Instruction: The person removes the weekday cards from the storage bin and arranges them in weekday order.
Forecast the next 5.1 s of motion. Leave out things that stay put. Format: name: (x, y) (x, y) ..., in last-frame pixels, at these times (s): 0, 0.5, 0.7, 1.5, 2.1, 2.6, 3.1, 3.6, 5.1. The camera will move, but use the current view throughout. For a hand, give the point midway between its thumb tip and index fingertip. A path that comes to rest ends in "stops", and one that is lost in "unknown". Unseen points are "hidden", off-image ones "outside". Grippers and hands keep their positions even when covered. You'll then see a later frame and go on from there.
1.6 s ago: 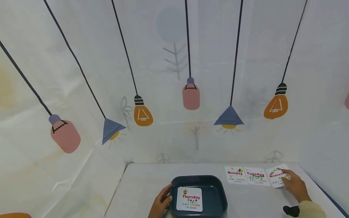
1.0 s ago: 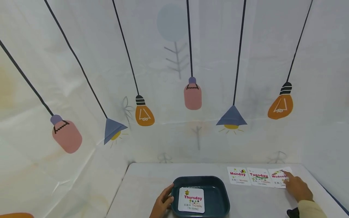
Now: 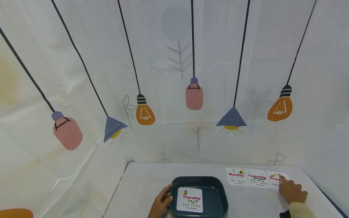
right hand: (287, 186) (286, 187) (288, 186) (263, 177) (220, 174) (206, 181) (196, 186) (191, 193) (189, 201)

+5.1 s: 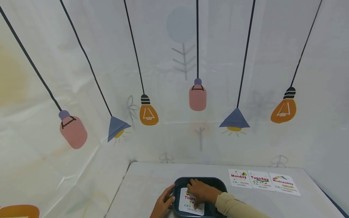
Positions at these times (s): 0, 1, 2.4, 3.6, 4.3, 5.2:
Thursday card: (192, 201) (195, 195) (236, 186) (249, 203) stops
right hand: (192, 202) (193, 192) (239, 182) (251, 201) (251, 206) (251, 206)

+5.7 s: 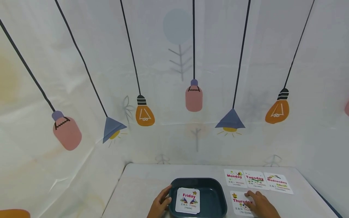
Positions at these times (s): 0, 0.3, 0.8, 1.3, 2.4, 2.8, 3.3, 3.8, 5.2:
right hand: (246, 206) (246, 207) (246, 208) (242, 194) (196, 184) (191, 189) (188, 192) (187, 198) (186, 203)

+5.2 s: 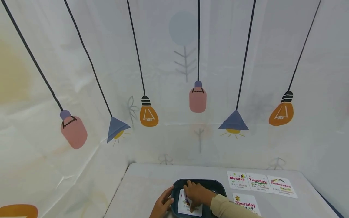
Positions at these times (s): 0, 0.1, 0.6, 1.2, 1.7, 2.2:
Friday card: (190, 203) (190, 202) (193, 199) (195, 192) (212, 186) (236, 188)
right hand: (188, 204) (188, 204) (188, 200) (197, 190) (215, 183) (240, 187)

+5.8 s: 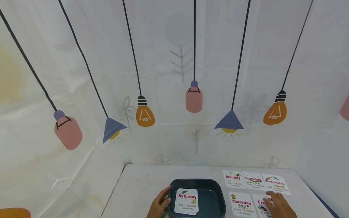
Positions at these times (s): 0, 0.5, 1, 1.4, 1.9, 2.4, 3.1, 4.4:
right hand: outside (248, 190) (217, 180) (199, 185) (190, 193) (188, 202) (186, 207) (188, 188)

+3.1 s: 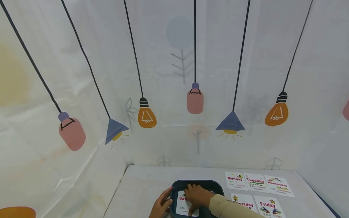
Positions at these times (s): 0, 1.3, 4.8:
right hand: (188, 208) (189, 189) unknown

